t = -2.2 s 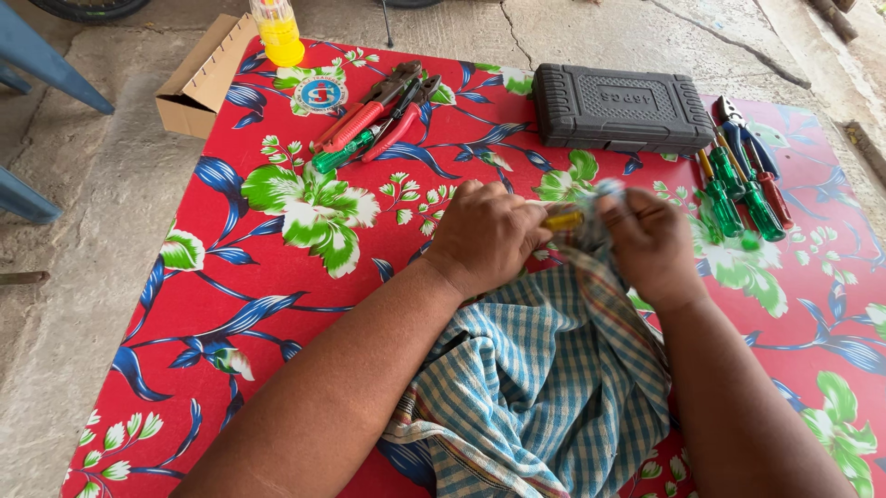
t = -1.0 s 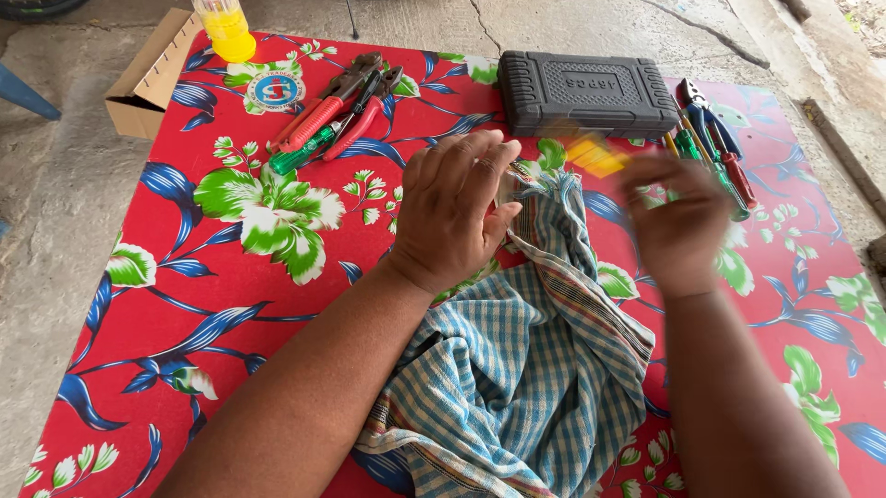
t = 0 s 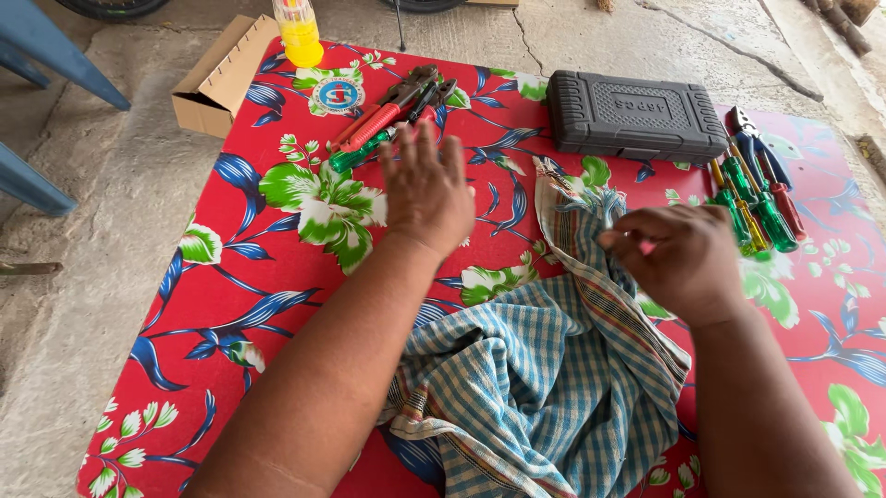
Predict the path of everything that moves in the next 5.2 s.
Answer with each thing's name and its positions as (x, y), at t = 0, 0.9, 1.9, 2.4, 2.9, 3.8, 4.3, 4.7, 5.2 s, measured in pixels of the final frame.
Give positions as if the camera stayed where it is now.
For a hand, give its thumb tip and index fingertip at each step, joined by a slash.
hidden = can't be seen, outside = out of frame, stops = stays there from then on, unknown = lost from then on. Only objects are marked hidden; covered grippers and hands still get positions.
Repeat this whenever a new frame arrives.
small black screwdriver: (419, 102) (419, 102) (446, 138) (498, 160) hidden hidden hidden hidden hidden
red-handled combination pliers: (428, 112) (428, 112) (448, 139) (455, 134) stops
left hand: (472, 187)/(449, 134) (408, 156)/(404, 149) (417, 163)/(406, 139) (474, 164)/(470, 156) (552, 222)/(554, 221) (557, 237)/(559, 232) (556, 233)/(563, 223) (571, 239)/(591, 219) (541, 219)/(553, 196)
right hand: (604, 242)/(622, 240) (592, 248)/(605, 243) (589, 247)/(600, 241) (619, 227)/(616, 226) (591, 246)/(592, 221) (589, 264)/(604, 262) (583, 269)/(586, 252) (588, 248)/(601, 259) (573, 260)/(584, 234)

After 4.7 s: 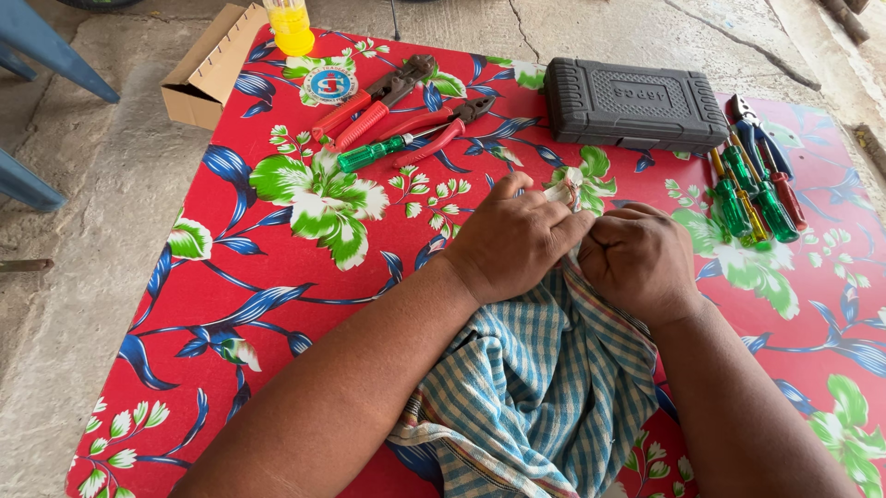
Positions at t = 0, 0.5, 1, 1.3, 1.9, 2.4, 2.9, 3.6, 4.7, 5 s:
small black screwdriver: hidden hidden hidden hidden hidden hidden (576, 224) (583, 222) (554, 207) (575, 192)
left hand: (570, 231)/(591, 210) (539, 210)/(551, 187) (551, 218)/(556, 216) (542, 217)/(553, 214) (543, 206)/(552, 191) (546, 216)/(560, 208) (552, 222)/(560, 209) (570, 225)/(563, 206) (560, 206)/(547, 188) (567, 215)/(551, 170)
right hand: (587, 239)/(601, 251) (572, 252)/(583, 226) (568, 244)/(583, 222) (569, 243)/(583, 233) (591, 229)/(600, 223) (592, 227)/(606, 239) (617, 209)/(617, 221) (572, 236)/(578, 202) (574, 236)/(585, 224) (598, 216)/(597, 212)

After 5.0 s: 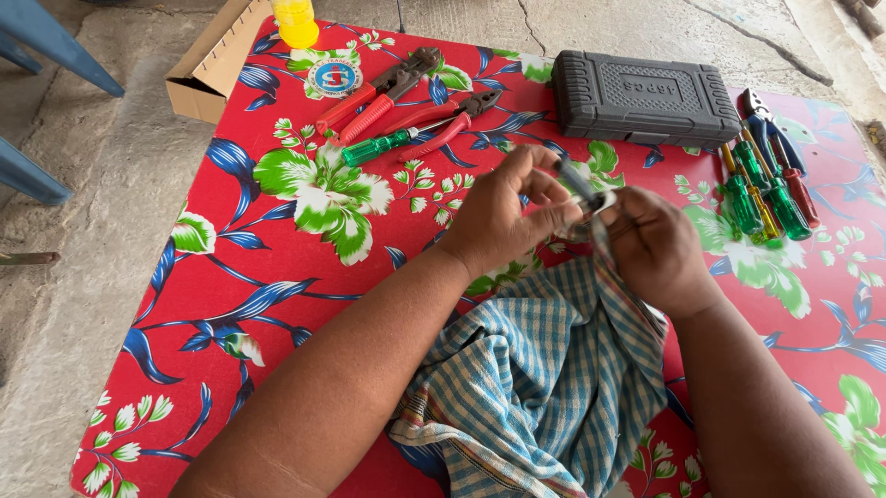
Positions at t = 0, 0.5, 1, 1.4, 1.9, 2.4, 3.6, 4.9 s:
small black screwdriver: (584, 190) (638, 155) (559, 197) (560, 201) (554, 210) (554, 199) (545, 183) (541, 181)
left hand: (576, 213)/(560, 166) (577, 222)/(573, 181) (573, 213)/(571, 206) (569, 215)/(574, 188) (568, 205)/(554, 203) (567, 195)/(553, 193) (533, 156)/(521, 156) (569, 213)/(570, 206)
right hand: (608, 214)/(606, 209) (630, 190)/(622, 190) (587, 230)/(598, 242) (583, 233)/(592, 241) (579, 237)/(589, 242) (582, 226)/(592, 234) (600, 224)/(606, 227) (581, 229)/(596, 238)

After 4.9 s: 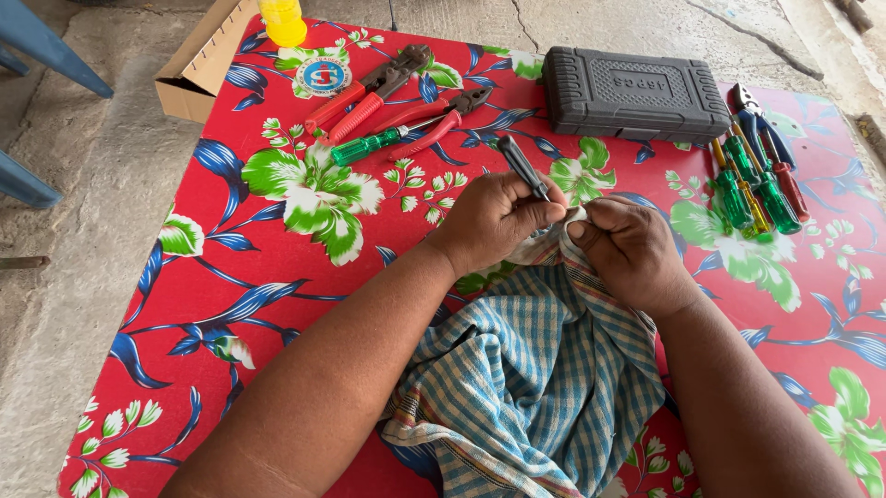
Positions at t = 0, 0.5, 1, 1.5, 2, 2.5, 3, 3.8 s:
small black screwdriver: (530, 177) (586, 197) (582, 210) (572, 160) (571, 168) (579, 206) (838, 165) (789, 185)
left hand: (558, 209)/(560, 202) (570, 233)/(552, 221) (559, 238)/(550, 224) (555, 193)/(540, 200) (560, 205)/(559, 220) (554, 213)/(542, 203) (537, 198)/(532, 183) (531, 196)/(526, 177)
right hand: (572, 225)/(586, 233) (626, 183)/(605, 190) (592, 201)/(599, 188) (656, 169)/(623, 173) (566, 228)/(573, 212) (600, 207)/(602, 188) (856, 179)/(852, 159) (816, 205)/(812, 196)

